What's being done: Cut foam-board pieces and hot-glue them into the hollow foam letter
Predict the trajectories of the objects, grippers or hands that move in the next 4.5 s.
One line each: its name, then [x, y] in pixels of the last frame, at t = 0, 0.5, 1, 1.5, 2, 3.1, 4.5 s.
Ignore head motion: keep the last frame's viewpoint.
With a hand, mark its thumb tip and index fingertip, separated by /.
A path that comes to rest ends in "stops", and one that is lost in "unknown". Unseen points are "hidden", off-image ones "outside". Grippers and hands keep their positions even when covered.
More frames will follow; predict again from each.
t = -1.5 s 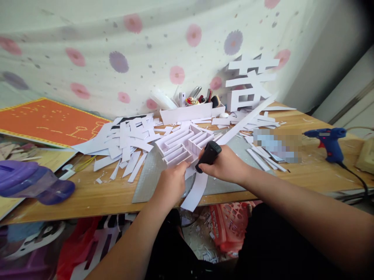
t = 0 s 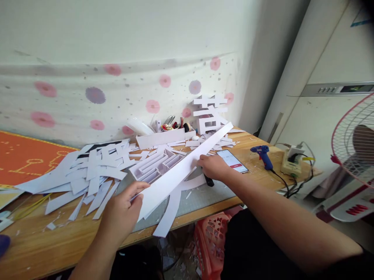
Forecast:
long white foam-board strip: [186, 168] [183, 173] [190, 164] [192, 165] [191, 171] [192, 171] [184, 159]
left hand: [140, 194]/[148, 188] [140, 200]/[140, 199] [146, 191]/[146, 178] [163, 198]/[161, 179] [146, 182]/[165, 191] [164, 176]/[181, 183] [149, 198]/[147, 175]
right hand: [202, 167]/[199, 167] [180, 191]/[171, 169] [179, 190]/[170, 167] [178, 189]/[167, 173] [180, 188]/[170, 176] [205, 165]/[196, 150] [206, 146]/[194, 139]

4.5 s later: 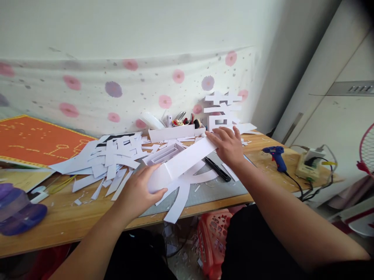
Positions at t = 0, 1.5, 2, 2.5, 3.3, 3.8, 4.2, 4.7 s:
black utility knife: [217, 169] [226, 171] [207, 162] [202, 164] [199, 163] [190, 168] [190, 171] [188, 173]
long white foam-board strip: [196, 152] [191, 141] [189, 145] [188, 148] [192, 146] stops
left hand: [161, 185]/[160, 165] [158, 154]/[158, 144] unknown
right hand: [217, 142]/[205, 134] [217, 164]/[207, 160] [202, 162]/[195, 151] [196, 165]/[196, 149] [185, 163]/[191, 154] [180, 166]/[180, 157] [179, 168]/[179, 161] [181, 168]/[176, 162]

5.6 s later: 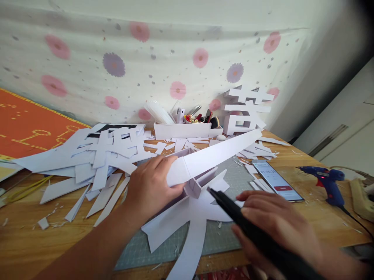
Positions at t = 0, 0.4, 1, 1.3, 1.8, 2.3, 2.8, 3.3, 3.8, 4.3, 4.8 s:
black utility knife: [260, 237] hidden hidden hidden [240, 172] stops
long white foam-board strip: [216, 154] [215, 151] [216, 158] [212, 149] [216, 145] [213, 144] [213, 142] [212, 141] [213, 140] [215, 143] [230, 138]
left hand: [177, 177]/[176, 159] [179, 176]/[174, 157] [180, 179]/[181, 160] [179, 173]/[173, 154] [175, 168]/[168, 151] [172, 159]/[162, 148] [169, 156]/[160, 146] [165, 153]/[158, 145] [168, 158]/[163, 147] [166, 164]/[164, 147] [171, 165]/[163, 145]

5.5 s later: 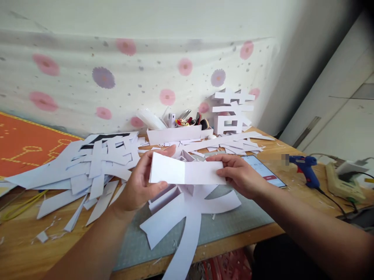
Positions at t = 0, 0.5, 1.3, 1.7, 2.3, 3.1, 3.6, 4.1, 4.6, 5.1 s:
small white foam-board rectangle: [168, 170] [176, 172] [179, 173] [180, 175] [177, 167] [174, 174] [174, 174] [176, 170] [174, 173] [172, 175]
small white foam-board rectangle: [205, 173] [215, 170] [209, 167] [210, 168] [215, 166] [224, 168] [212, 187] [210, 188] [213, 183] [213, 183]
left hand: [170, 182]/[167, 156] [170, 173]/[169, 160] [179, 181]/[191, 173] [179, 183]/[191, 172] [165, 170]/[175, 164] [172, 182]/[183, 179] [175, 177]/[181, 174] [178, 180]/[185, 177] [198, 195]/[199, 191] [201, 189]/[201, 191]
right hand: [215, 174]/[207, 161] [221, 163]/[218, 165] [211, 178]/[209, 175] [209, 176]/[210, 179] [214, 171]/[219, 181] [223, 156]/[221, 159] [214, 185]/[206, 188] [212, 183]/[203, 188] [223, 175]/[216, 177] [223, 174]/[216, 176]

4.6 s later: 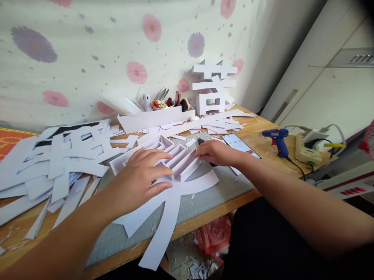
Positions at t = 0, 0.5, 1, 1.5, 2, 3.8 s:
small white foam-board rectangle: [191, 166] [191, 167] [193, 167] [192, 166] [193, 165] [185, 146]
left hand: [171, 182]/[174, 178] [177, 175]/[178, 176] [181, 170]/[180, 178] [181, 171]/[180, 181] [184, 170]/[184, 174] [183, 159]/[180, 151]
right hand: [201, 157]/[194, 160] [201, 156]/[194, 160] [202, 156]/[196, 161] [202, 156]/[196, 161] [202, 155]/[196, 160] [278, 134]/[275, 137]

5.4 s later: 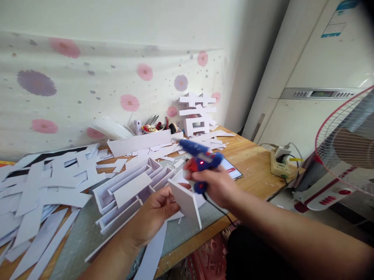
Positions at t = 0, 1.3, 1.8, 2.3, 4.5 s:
small white foam-board rectangle: [186, 202] [180, 191] [140, 193] [145, 188] [192, 201]
blue hot glue gun: [200, 161] [141, 169] [101, 179] [104, 176] [163, 171]
translucent glue stick: hidden hidden hidden [113, 130] [218, 145]
left hand: [181, 203]/[185, 197] [168, 192]/[172, 195] [134, 192]/[143, 194] [136, 190]/[144, 188] [181, 196]/[180, 202]
right hand: [195, 176]/[193, 167] [159, 133]/[155, 131] [126, 144]/[119, 138] [129, 135]/[125, 137] [241, 144]/[242, 143]

